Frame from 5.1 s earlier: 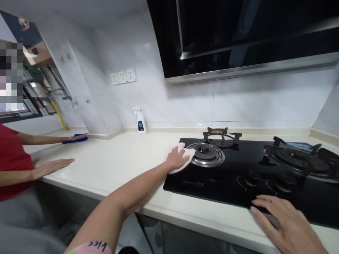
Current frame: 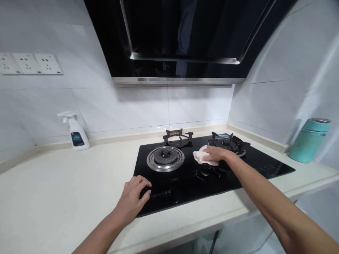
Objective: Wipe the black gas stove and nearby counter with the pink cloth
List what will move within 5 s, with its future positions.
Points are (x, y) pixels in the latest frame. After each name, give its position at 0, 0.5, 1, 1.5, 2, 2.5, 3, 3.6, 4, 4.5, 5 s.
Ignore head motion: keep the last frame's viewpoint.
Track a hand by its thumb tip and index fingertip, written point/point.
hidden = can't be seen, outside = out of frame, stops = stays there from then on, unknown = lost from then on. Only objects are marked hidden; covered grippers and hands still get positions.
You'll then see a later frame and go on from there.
pink cloth: (207, 155) (211, 159) (202, 151) (182, 164) (190, 193) (238, 178) (228, 175) (248, 174) (280, 170) (255, 180) (177, 224)
right hand: (203, 159)/(203, 156) (214, 168)/(207, 162) (201, 156)/(199, 151) (181, 174)/(179, 165) (185, 207)/(185, 188) (232, 174)/(234, 173) (213, 174)/(216, 174) (237, 172)/(238, 168) (266, 162)/(272, 159) (252, 175)/(263, 179) (158, 233)/(170, 219)

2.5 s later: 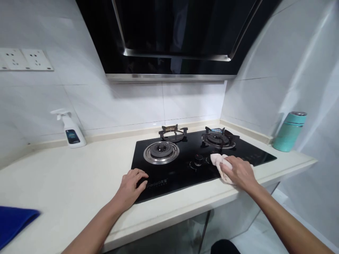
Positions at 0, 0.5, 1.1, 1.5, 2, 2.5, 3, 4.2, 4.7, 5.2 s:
pink cloth: (227, 168) (218, 166) (236, 165) (265, 160) (242, 169) (171, 208) (177, 176) (175, 175) (168, 167) (180, 156)
left hand: (146, 181)/(148, 179) (145, 181)/(148, 179) (146, 180)/(148, 179) (146, 180)/(147, 178) (147, 180)/(149, 178) (148, 183)/(149, 180) (135, 187)/(137, 183) (180, 178)/(182, 170) (166, 162)/(164, 155) (188, 159)/(186, 151)
right hand: (222, 164)/(224, 164) (205, 165)/(208, 166) (227, 163)/(228, 159) (252, 153)/(259, 150) (239, 165)/(249, 168) (155, 217)/(166, 205) (187, 154)/(185, 149) (210, 170)/(207, 173) stops

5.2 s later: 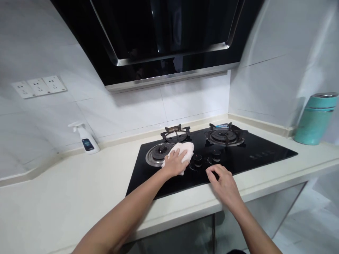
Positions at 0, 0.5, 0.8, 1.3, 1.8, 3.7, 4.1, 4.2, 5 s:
pink cloth: (180, 157) (184, 161) (181, 179) (201, 190) (166, 207) (228, 186) (281, 169) (278, 172) (263, 187)
left hand: (188, 160)/(186, 151) (191, 157)/(192, 152) (197, 181)/(190, 167) (225, 201)/(218, 177) (176, 222)/(180, 197) (157, 205)/(158, 197) (159, 205)/(159, 197) (159, 206)/(160, 197) (158, 205)/(158, 193)
right hand: (209, 171)/(207, 175) (212, 170)/(210, 174) (216, 169)/(214, 171) (222, 169)/(220, 168) (217, 171)/(216, 170) (214, 196)/(214, 177) (273, 167)/(278, 165) (273, 180)/(275, 170) (263, 199)/(255, 176)

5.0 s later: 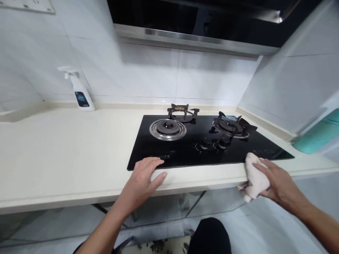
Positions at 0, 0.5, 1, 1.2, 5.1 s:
pink cloth: (256, 176) (167, 186) (163, 186) (163, 186) (142, 131)
left hand: (164, 174)/(165, 163) (176, 214)/(173, 173) (177, 210)/(177, 176) (184, 199)/(186, 175) (152, 130)/(150, 125)
right hand: (252, 185)/(252, 166) (164, 195)/(156, 173) (200, 166)/(195, 162) (196, 168)/(193, 162) (193, 172)/(192, 165)

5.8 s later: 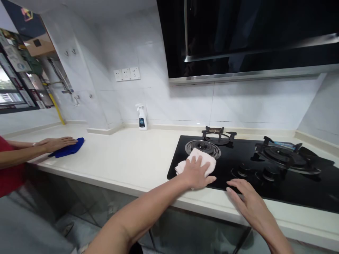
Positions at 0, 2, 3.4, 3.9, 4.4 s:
pink cloth: (197, 164) (219, 154) (208, 140) (188, 143) (201, 152)
left hand: (217, 179)/(209, 163) (172, 178)/(174, 174) (172, 184)/(174, 175) stops
right hand: (229, 190)/(226, 185) (209, 152)/(216, 152) (203, 134)/(208, 134) (185, 145)/(186, 143) (201, 160)/(199, 157)

